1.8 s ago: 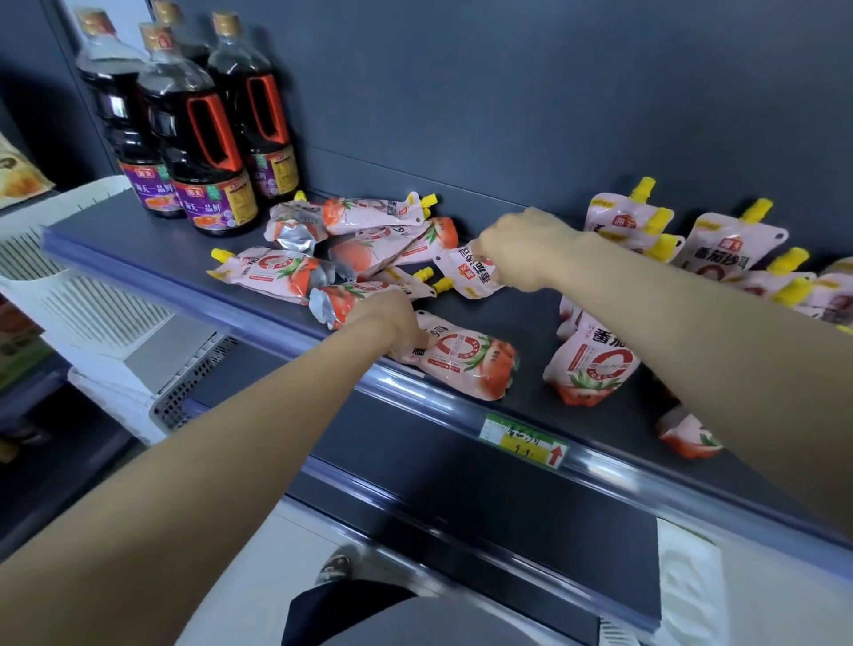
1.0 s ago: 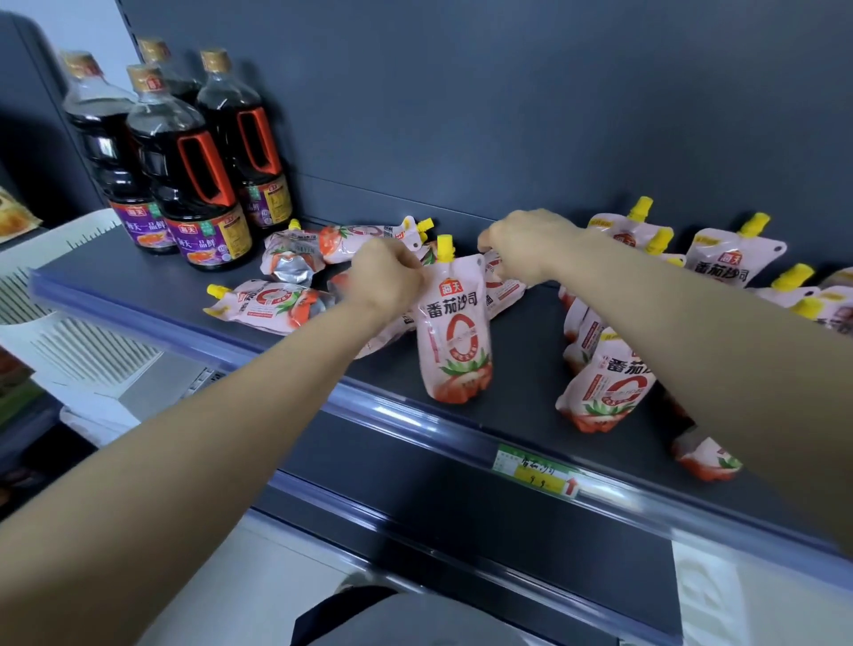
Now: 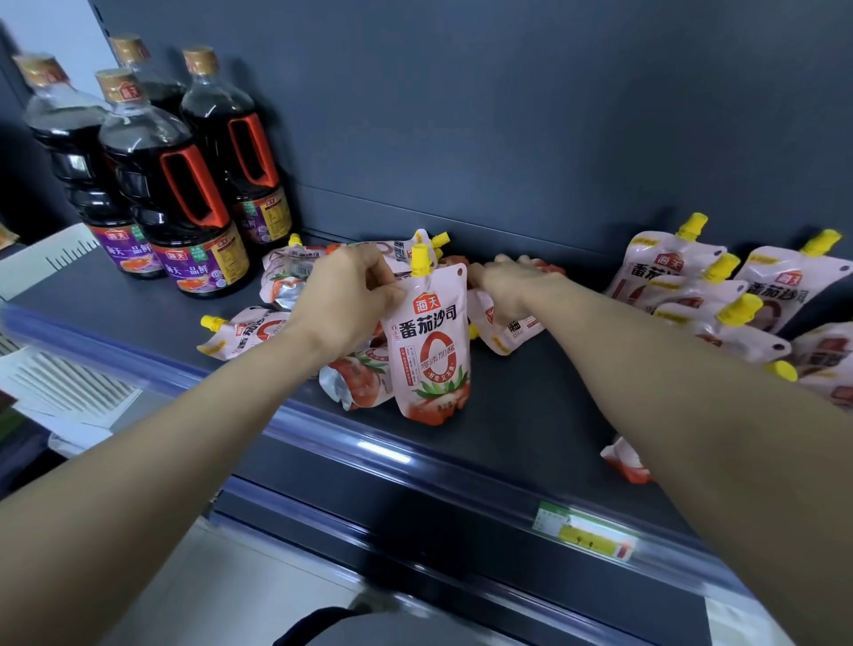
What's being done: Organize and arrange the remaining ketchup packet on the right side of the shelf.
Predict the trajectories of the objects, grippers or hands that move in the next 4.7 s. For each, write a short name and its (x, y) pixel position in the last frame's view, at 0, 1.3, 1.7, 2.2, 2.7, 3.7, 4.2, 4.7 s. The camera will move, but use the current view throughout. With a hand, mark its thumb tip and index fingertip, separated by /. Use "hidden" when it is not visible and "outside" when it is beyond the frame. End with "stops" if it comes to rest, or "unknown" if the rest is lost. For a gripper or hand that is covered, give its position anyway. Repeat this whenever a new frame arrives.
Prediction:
pink ketchup pouch: (431, 344) (526, 290) (544, 288) (534, 295) stops
pink ketchup pouch: (507, 324) (569, 247) (563, 232) stops
pink ketchup pouch: (363, 373) (363, 373) (363, 373) (363, 373) (363, 373) (378, 368) (381, 362) (407, 310)
left hand: (399, 287)/(391, 294) (520, 257)/(509, 268) (544, 260)/(537, 256) (467, 192)/(473, 137) (359, 306)/(352, 271) (353, 285)/(366, 268) (381, 289)/(382, 283) (394, 258)/(385, 248)
right hand: (500, 323)/(477, 279) (601, 203)/(598, 200) (614, 195)/(610, 197) (538, 146)/(540, 114) (470, 233)/(452, 219) (388, 329)/(436, 356) (426, 336)/(429, 330) (460, 270)/(452, 267)

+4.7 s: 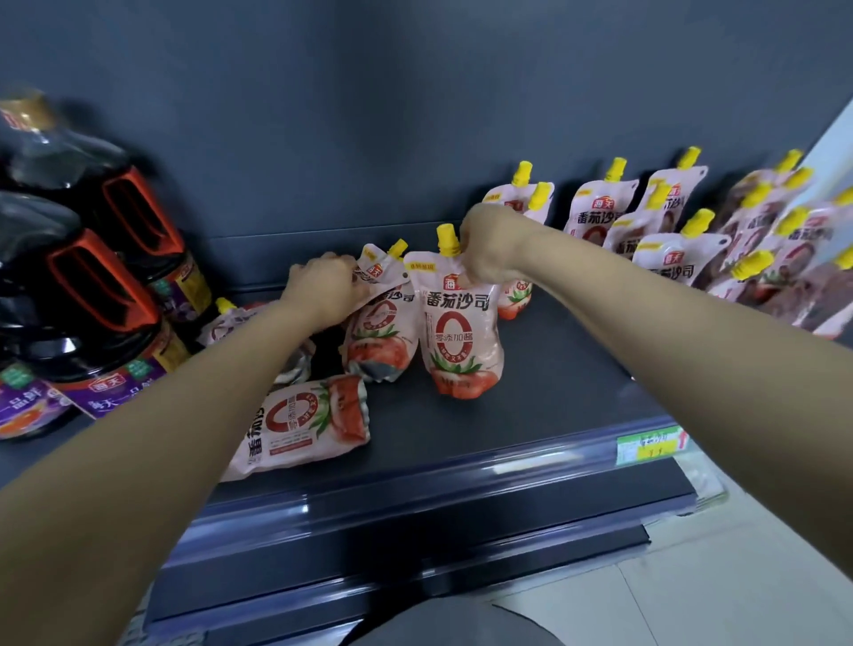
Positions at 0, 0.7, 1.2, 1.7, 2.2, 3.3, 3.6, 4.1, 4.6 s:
pink ketchup pouch: (456, 326) (470, 325) (521, 317) (559, 294) (528, 284) stops
pink ketchup pouch: (371, 273) (350, 293) (339, 278) (471, 288) (556, 325) (549, 345) stops
pink ketchup pouch: (381, 333) (381, 333) (381, 333) (381, 333) (381, 333) (381, 333) (394, 328) (399, 330) (386, 323)
left hand: (371, 282)/(349, 276) (391, 275)/(361, 276) (373, 242)/(351, 236) (495, 241)/(468, 242) (581, 296)/(566, 294) (382, 304)/(375, 257) (384, 312)/(377, 271) (398, 309)/(381, 299) (368, 286)/(358, 279)
right hand: (473, 269)/(480, 268) (457, 293)/(480, 279) (515, 272)/(541, 254) (552, 244)/(554, 219) (629, 198)/(612, 206) (455, 225)/(458, 223) (443, 243)/(431, 240) (449, 267)/(440, 255) (437, 260)/(430, 254)

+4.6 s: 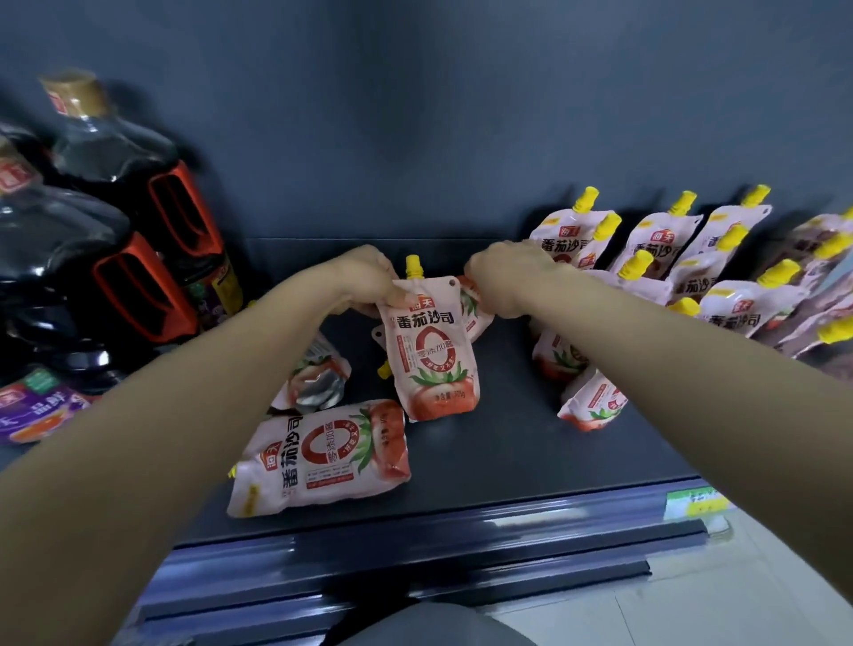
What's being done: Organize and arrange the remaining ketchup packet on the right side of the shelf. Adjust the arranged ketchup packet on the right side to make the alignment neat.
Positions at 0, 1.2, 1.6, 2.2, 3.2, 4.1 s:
pink ketchup pouch: (431, 348) (407, 343) (433, 321) (459, 302) (505, 306) (505, 306)
pink ketchup pouch: (473, 313) (446, 259) (461, 246) (480, 250) (503, 244) (503, 244)
left hand: (413, 305)/(404, 297) (392, 302)/(370, 291) (418, 281)/(401, 270) (446, 263)/(430, 257) (422, 238)/(399, 182) (224, 483)/(174, 465)
right hand: (490, 286)/(480, 277) (461, 216)/(469, 220) (485, 211)/(487, 203) (489, 204)/(496, 197) (473, 200)/(453, 166) (317, 362)/(312, 341)

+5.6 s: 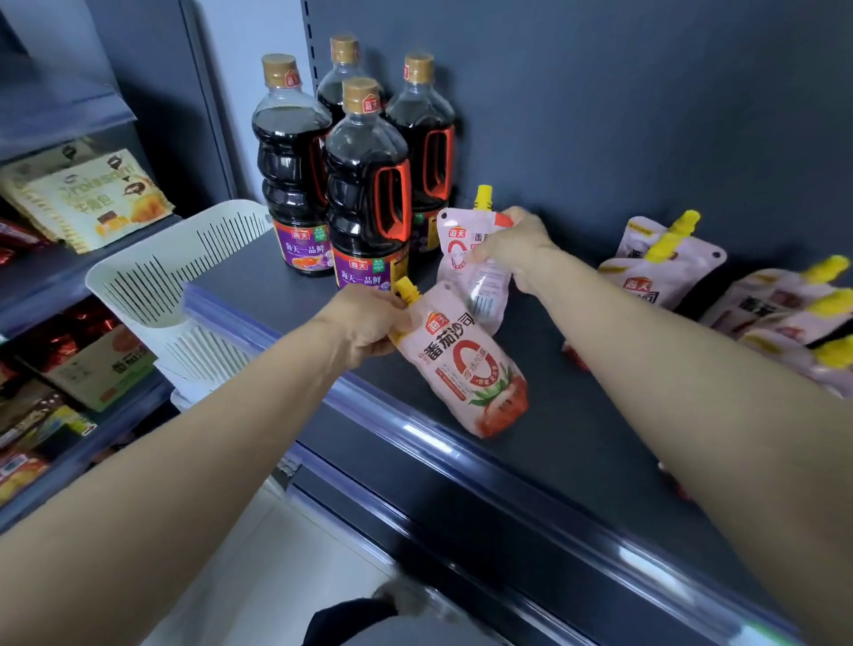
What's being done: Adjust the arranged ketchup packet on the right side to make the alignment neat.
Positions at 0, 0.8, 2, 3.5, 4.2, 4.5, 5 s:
pink ketchup pouch: (475, 266) (587, 352) (673, 374) outside stops
pink ketchup pouch: (461, 360) (500, 367) (519, 361) (524, 389) stops
left hand: (419, 324)/(419, 318) (508, 307)/(509, 313) (530, 313)/(542, 318) (794, 326)/(789, 292) outside outside outside
right hand: (464, 264)/(484, 233) (597, 301)/(591, 286) (645, 288)/(621, 269) outside/(832, 296) outside outside outside

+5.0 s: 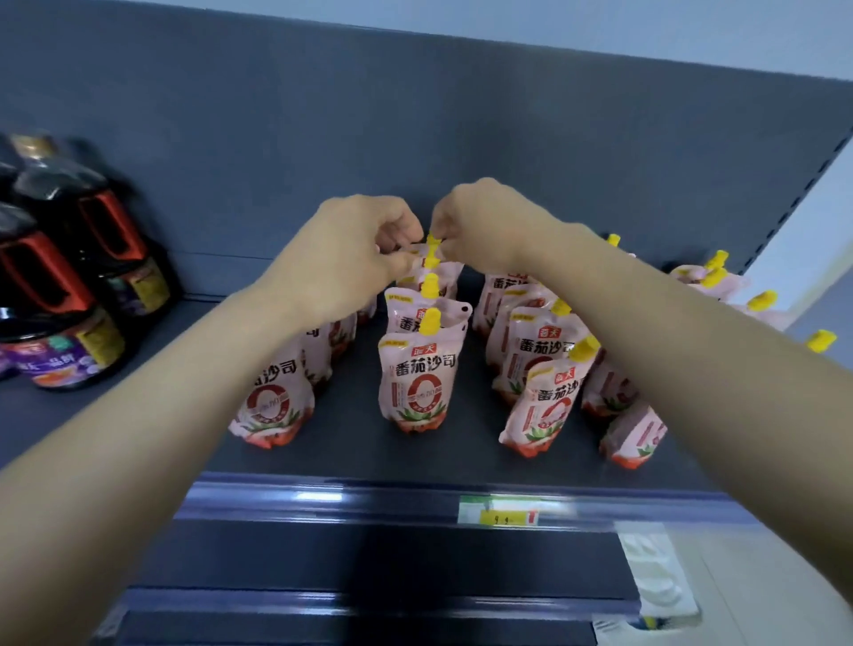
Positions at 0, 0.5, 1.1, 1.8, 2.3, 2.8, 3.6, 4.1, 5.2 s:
pink ketchup pouch: (634, 434) (634, 434) (673, 413) (796, 418) stops
pink ketchup pouch: (728, 412) (728, 412) (728, 412) (728, 412) (744, 438) (748, 437) (757, 438) (766, 436) (786, 440)
pink ketchup pouch: hidden (733, 341) (733, 341) (733, 341) (733, 337) (749, 353) (756, 360) (765, 360) (750, 361)
pink ketchup pouch: hidden (680, 309) (680, 309) (680, 309) (680, 309) (680, 309) (680, 309) (680, 309) (695, 322)
pink ketchup pouch: hidden (683, 279) (683, 279) (683, 279) (683, 279) (683, 279) (683, 279) (683, 279) (706, 294)
left hand: (417, 254)/(422, 240) (767, 292)/(772, 275) (713, 378)/(708, 367) (847, 372)/(810, 350) (825, 395)/(824, 391) (816, 419)/(801, 417) (805, 430)/(791, 416) (807, 417)/(796, 409) (752, 293)/(741, 288)
right hand: (445, 239)/(437, 234) (748, 264)/(734, 257) (763, 285)/(734, 275) (782, 285)/(771, 289) (745, 331)/(761, 326) (763, 352)/(776, 348) (783, 362)/(790, 361) (786, 356)/(825, 354) (758, 288)/(743, 274)

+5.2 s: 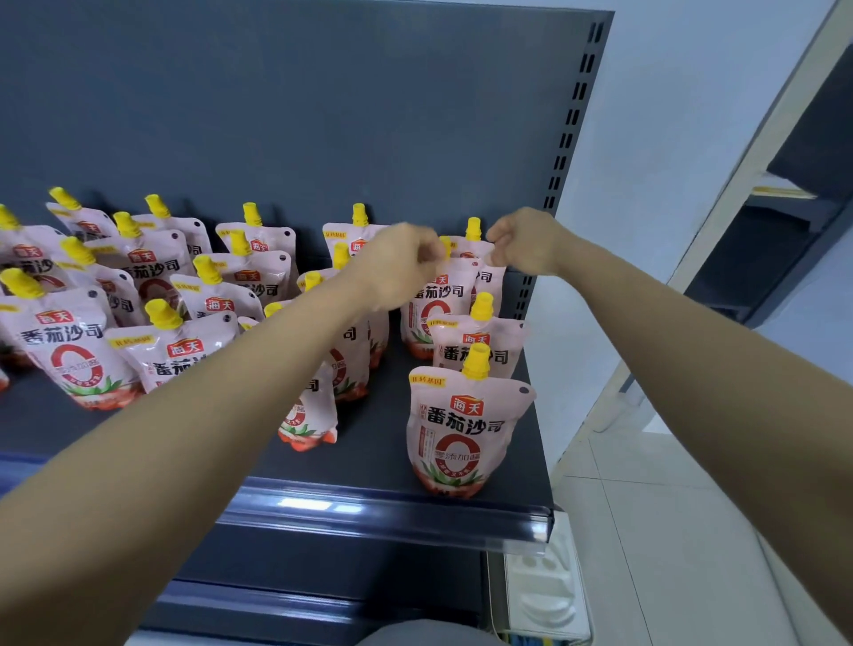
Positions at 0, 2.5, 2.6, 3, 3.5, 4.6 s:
pink ketchup pouch: (309, 404) (309, 404) (309, 404) (309, 404) (309, 404) (264, 394)
pink ketchup pouch: (477, 346) (477, 346) (477, 346) (477, 346) (476, 338) (449, 350)
pink ketchup pouch: (439, 300) hidden (475, 294) stops
pink ketchup pouch: (344, 357) (344, 357) (344, 357) (344, 357) (344, 357) (296, 331)
right hand: (491, 259)/(495, 246) (529, 243)/(520, 251) (529, 245)/(521, 253) (517, 263)/(504, 259) (500, 278)/(507, 282) (327, 309)/(352, 301)

